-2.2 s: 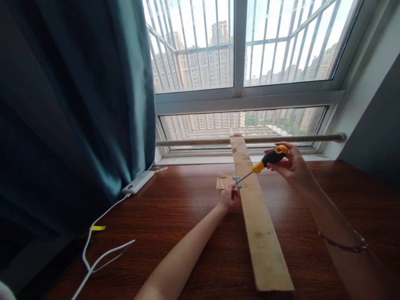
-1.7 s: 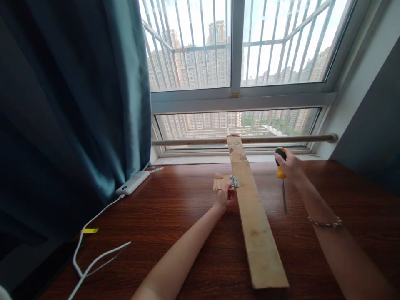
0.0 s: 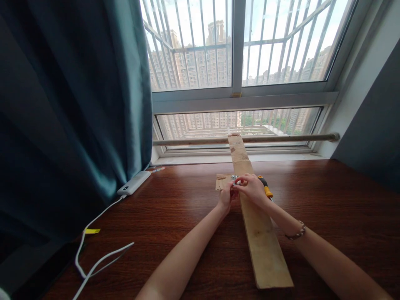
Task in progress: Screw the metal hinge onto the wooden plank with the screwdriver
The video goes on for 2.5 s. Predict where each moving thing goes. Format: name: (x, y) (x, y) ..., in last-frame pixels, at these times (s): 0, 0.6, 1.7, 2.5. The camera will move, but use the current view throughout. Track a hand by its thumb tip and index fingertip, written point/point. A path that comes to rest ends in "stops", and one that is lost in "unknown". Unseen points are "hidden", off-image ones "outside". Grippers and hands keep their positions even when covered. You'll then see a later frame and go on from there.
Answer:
right hand: (235, 185)/(235, 183) (235, 182)/(236, 181) (234, 176)/(234, 176) (235, 174)/(234, 174)

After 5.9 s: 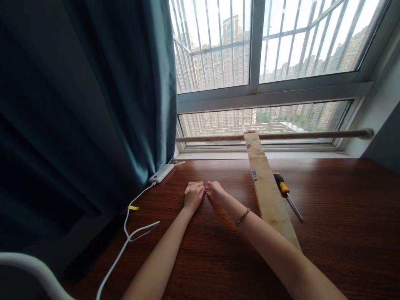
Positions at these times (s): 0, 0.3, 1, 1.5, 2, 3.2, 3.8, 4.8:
yellow and black screwdriver: (286, 192) (286, 192) (286, 192) (286, 192) (286, 192) (286, 192) (286, 188) (281, 145)
left hand: (204, 189)/(205, 189) (203, 189)/(204, 185) (200, 189)/(200, 183) (201, 188)/(201, 185) (204, 187)/(202, 184) (200, 189)/(195, 179) (230, 194)/(230, 184) (258, 173)/(258, 175)

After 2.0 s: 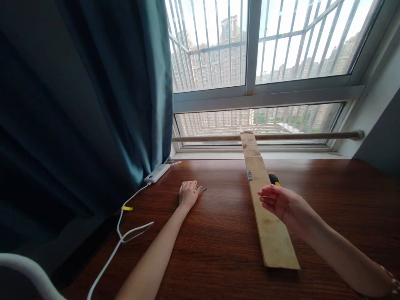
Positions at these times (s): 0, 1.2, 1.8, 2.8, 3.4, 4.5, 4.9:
yellow and black screwdriver: (275, 180) (275, 180) (281, 187) (276, 143) (273, 145) (275, 143) (275, 141)
left hand: (200, 187)/(198, 184) (195, 189)/(191, 179) (225, 195)/(225, 185) (253, 174)/(253, 176) stops
right hand: (269, 187)/(265, 189) (288, 173)/(285, 175) (276, 187)/(281, 187) (268, 149)/(270, 148) (265, 150)/(267, 150) (265, 149)/(271, 145) (267, 148)/(274, 142)

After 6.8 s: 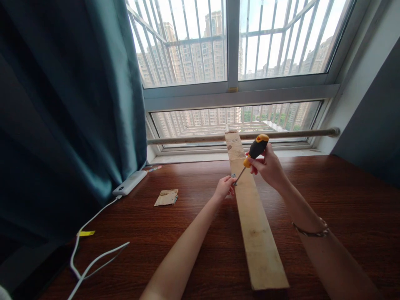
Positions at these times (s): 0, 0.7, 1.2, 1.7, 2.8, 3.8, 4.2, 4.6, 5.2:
yellow and black screwdriver: (251, 158) (251, 161) (249, 160) (246, 158) (248, 158) (249, 159) (272, 152) (264, 184) (266, 188)
right hand: (247, 157)/(257, 151) (248, 162)/(253, 153) (242, 160)/(254, 150) (243, 159)/(254, 147) (246, 158)/(254, 142) (246, 161)/(255, 144) (265, 147)/(275, 133) (260, 180)/(262, 174) (261, 182)/(264, 176)

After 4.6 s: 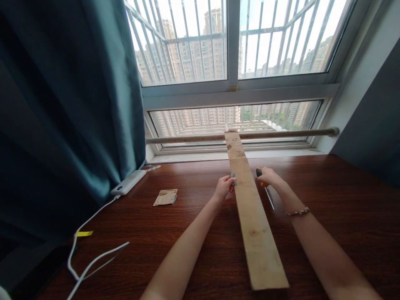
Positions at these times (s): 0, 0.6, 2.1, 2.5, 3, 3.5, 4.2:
right hand: (260, 180)/(261, 174) (261, 182)/(263, 175) (237, 183)/(236, 183) stops

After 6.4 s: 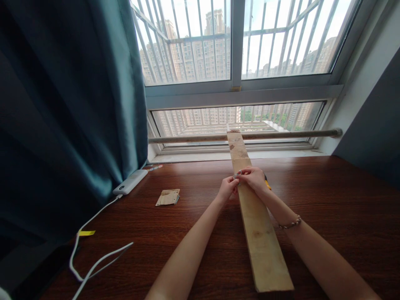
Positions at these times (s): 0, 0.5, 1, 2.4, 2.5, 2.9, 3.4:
metal hinge: (236, 176) (238, 175) (248, 169) (182, 197) stops
left hand: (240, 179)/(238, 184) (240, 179)/(238, 184) (235, 180)/(234, 186) (166, 197)/(164, 200) (166, 196)/(164, 200) (165, 197)/(164, 200) (165, 195)/(162, 194)
right hand: (238, 175)/(238, 173) (239, 172)/(239, 171) (243, 169)/(243, 168) (181, 192)/(183, 193) (181, 193)/(183, 193) (180, 202)/(180, 193) (218, 199)/(214, 196)

